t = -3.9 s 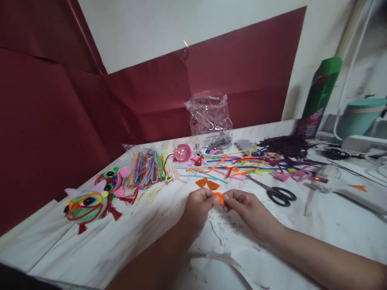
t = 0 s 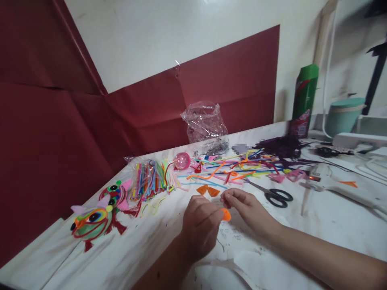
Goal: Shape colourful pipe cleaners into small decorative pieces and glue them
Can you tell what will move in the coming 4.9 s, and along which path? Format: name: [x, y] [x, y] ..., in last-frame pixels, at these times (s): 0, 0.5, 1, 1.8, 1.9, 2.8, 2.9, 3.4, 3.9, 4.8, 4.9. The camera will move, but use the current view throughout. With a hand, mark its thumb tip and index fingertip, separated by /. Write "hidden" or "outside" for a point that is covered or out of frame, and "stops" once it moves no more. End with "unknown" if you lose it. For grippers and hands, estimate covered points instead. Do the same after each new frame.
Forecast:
small coiled orange pipe cleaner: [226, 214] [215, 203] [220, 206] [220, 204] [219, 204] [219, 202] [220, 204] [218, 205] [218, 205] [218, 217] [219, 216]
left hand: [215, 219]/[229, 217] [215, 205]/[214, 206] [221, 209]/[219, 209] [217, 201]/[216, 206] [215, 199]/[217, 207] [222, 206]/[221, 211] [221, 204]/[220, 209] [219, 205]/[216, 208] [218, 205]/[216, 207] [218, 212]/[218, 211] [219, 210]/[220, 213]
right hand: [225, 195]/[226, 204] [227, 209]/[224, 210] [227, 208]/[226, 212] [222, 203]/[223, 211] [222, 203]/[224, 210] [222, 204]/[224, 212] [222, 204]/[224, 211] [221, 204]/[222, 214] [221, 204]/[222, 213] [226, 217]/[215, 216] [226, 215]/[217, 216]

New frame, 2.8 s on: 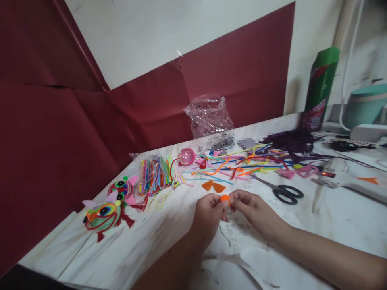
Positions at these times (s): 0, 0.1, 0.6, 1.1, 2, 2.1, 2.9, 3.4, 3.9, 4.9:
small coiled orange pipe cleaner: [225, 198] [226, 200] [224, 201] [224, 201] [224, 213] [225, 211] [223, 200] [225, 200] [225, 201] [226, 198]
right hand: [228, 200]/[230, 208] [227, 200]/[230, 207] [226, 201]/[228, 210] [227, 200]/[228, 208] [232, 213]/[221, 212] [232, 211]/[223, 212] [228, 201]/[228, 206] [230, 203]/[230, 206] [230, 203]/[231, 206] [229, 195]/[231, 210]

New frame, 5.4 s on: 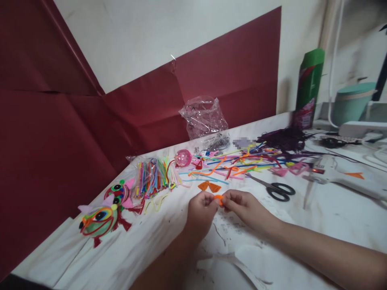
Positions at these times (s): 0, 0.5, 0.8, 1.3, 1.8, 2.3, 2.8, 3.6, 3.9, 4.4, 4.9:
small coiled orange pipe cleaner: [218, 199] [221, 198] [219, 200] [222, 205] [222, 204] [219, 201] [222, 202] [220, 201] [226, 182] [231, 150] [226, 153]
left hand: [216, 200]/[217, 201] [216, 198]/[217, 201] [216, 201]/[216, 203] [219, 205]/[218, 207] [218, 204]/[218, 206] [215, 202]/[215, 205] [218, 204]/[218, 208] [213, 196]/[215, 204] [207, 192]/[208, 198] [203, 210]/[205, 215] [204, 213]/[207, 214]
right hand: [223, 199]/[225, 207] [221, 199]/[223, 205] [223, 197]/[223, 206] [221, 201]/[223, 208] [221, 202]/[223, 209] [220, 201]/[221, 206] [221, 204]/[225, 211] [220, 199]/[224, 204] [227, 182]/[231, 189] [229, 148]/[231, 148] unknown

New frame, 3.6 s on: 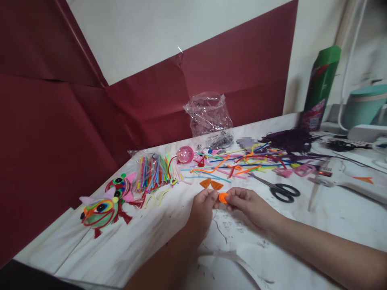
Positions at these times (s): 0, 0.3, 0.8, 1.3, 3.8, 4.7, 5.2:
small coiled orange pipe cleaner: [223, 198] [229, 180] [234, 149] [229, 152] stops
left hand: [217, 194]/[219, 201] [211, 189]/[212, 195] [205, 206]/[207, 211] [206, 210]/[209, 211] [173, 185]/[179, 179] [152, 186]/[155, 176] [196, 172]/[201, 169]
right hand: [224, 196]/[228, 202] [231, 180]/[235, 187] [233, 147]/[235, 146] unknown

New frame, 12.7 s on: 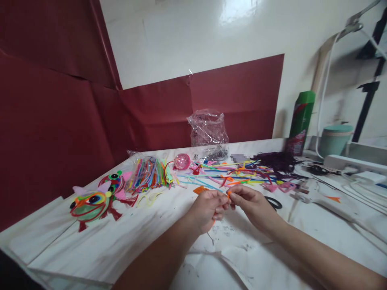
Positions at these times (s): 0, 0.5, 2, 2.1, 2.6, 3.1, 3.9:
long orange pipe cleaner: [229, 193] hidden [181, 199] [185, 176] [200, 169] [196, 174] [195, 170]
left hand: [230, 197]/[226, 202] [224, 208]/[227, 211] [226, 195]/[227, 199] [225, 195]/[227, 200] [224, 200]/[225, 201] [226, 199]/[224, 204] [227, 200]/[225, 205]
right hand: [230, 195]/[229, 197] [232, 205]/[232, 211] [231, 192]/[231, 199] [230, 194]/[231, 201] [229, 201]/[228, 206] [231, 203]/[232, 208] [231, 201]/[233, 207]

